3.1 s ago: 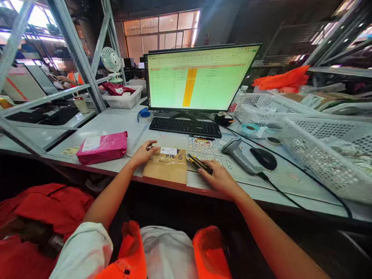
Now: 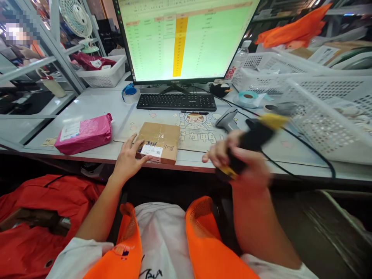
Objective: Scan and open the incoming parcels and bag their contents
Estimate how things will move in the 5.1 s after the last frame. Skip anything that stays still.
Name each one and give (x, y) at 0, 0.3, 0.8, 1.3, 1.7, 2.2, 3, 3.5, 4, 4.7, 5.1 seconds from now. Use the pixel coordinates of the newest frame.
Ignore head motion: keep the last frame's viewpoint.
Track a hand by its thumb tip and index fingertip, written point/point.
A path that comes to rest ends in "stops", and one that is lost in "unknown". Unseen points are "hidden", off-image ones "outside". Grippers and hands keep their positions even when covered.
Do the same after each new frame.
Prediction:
brown cardboard shipping box: (159, 143) (159, 142) (159, 142) (159, 142) (160, 144) (159, 143) (163, 144) (168, 146) (158, 150) (159, 142) (163, 142)
yellow and black utility knife: (253, 142) (197, 141) (191, 148) (204, 146) (141, 128) (180, 134) (208, 143) stops
left hand: (150, 155)/(145, 140) (156, 156)/(154, 144) (158, 157)/(154, 144) (159, 157)/(154, 143) (160, 156)/(155, 144) (161, 158)/(155, 146) (165, 131)/(161, 133) (160, 126)/(157, 134) (160, 173)/(156, 154) (156, 163)/(153, 150) (150, 141)/(155, 135)
right hand: (223, 145)/(214, 149) (191, 143)/(194, 135) (190, 152)/(191, 142) (205, 152)/(208, 142) (156, 127)/(149, 126) (202, 131)/(194, 138) (162, 120)/(156, 120) (157, 129)/(152, 127) (151, 139)/(152, 129) (164, 116)/(161, 110) (152, 143)/(153, 144)

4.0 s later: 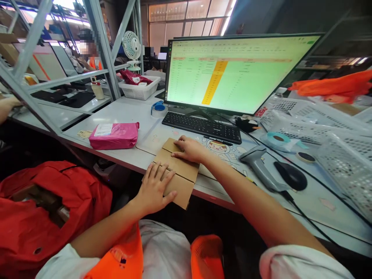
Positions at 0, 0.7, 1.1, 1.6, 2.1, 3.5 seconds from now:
brown cardboard shipping box: (176, 167) (179, 161) (183, 162) (189, 161) (184, 163) (174, 132)
flat tan product box: hidden hidden hidden hidden (177, 158) (168, 150)
left hand: (174, 192)/(174, 172) (174, 181)/(173, 167) (170, 157)/(176, 153) (179, 170)/(182, 153) (149, 149)/(159, 142) (167, 151)/(161, 146)
right hand: (171, 155)/(173, 146) (188, 138)/(186, 131) (173, 160)/(173, 161) (213, 178)/(222, 161) (198, 174)/(206, 158) (187, 134)/(184, 135)

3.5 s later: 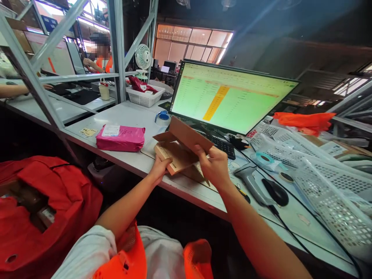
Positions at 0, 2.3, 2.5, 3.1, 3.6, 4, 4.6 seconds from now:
flat tan product box: (173, 157) (201, 213) (201, 192) (186, 147) (193, 149) (176, 144) (187, 151)
gray barcode scanner: (252, 184) (252, 184) (252, 184) (250, 176) (241, 205) (247, 175) (258, 184)
left hand: (173, 158)/(165, 153) (191, 201)/(189, 185) (188, 185)/(187, 172) (180, 167)/(174, 150) (190, 166)/(178, 152) (174, 160)/(165, 149) (174, 167)/(172, 156)

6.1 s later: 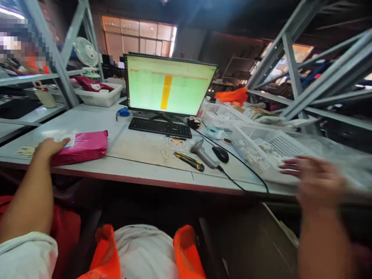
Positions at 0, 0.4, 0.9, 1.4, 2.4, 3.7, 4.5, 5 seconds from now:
pink plastic-wrapped parcel: (78, 147) (82, 149) (80, 148) (81, 148) (79, 145) (89, 140) stops
left hand: (70, 140)/(53, 143) (67, 140)/(59, 147) (65, 140)/(56, 146) (65, 140)/(56, 145) (58, 141)/(53, 150) (84, 149)/(65, 148) stops

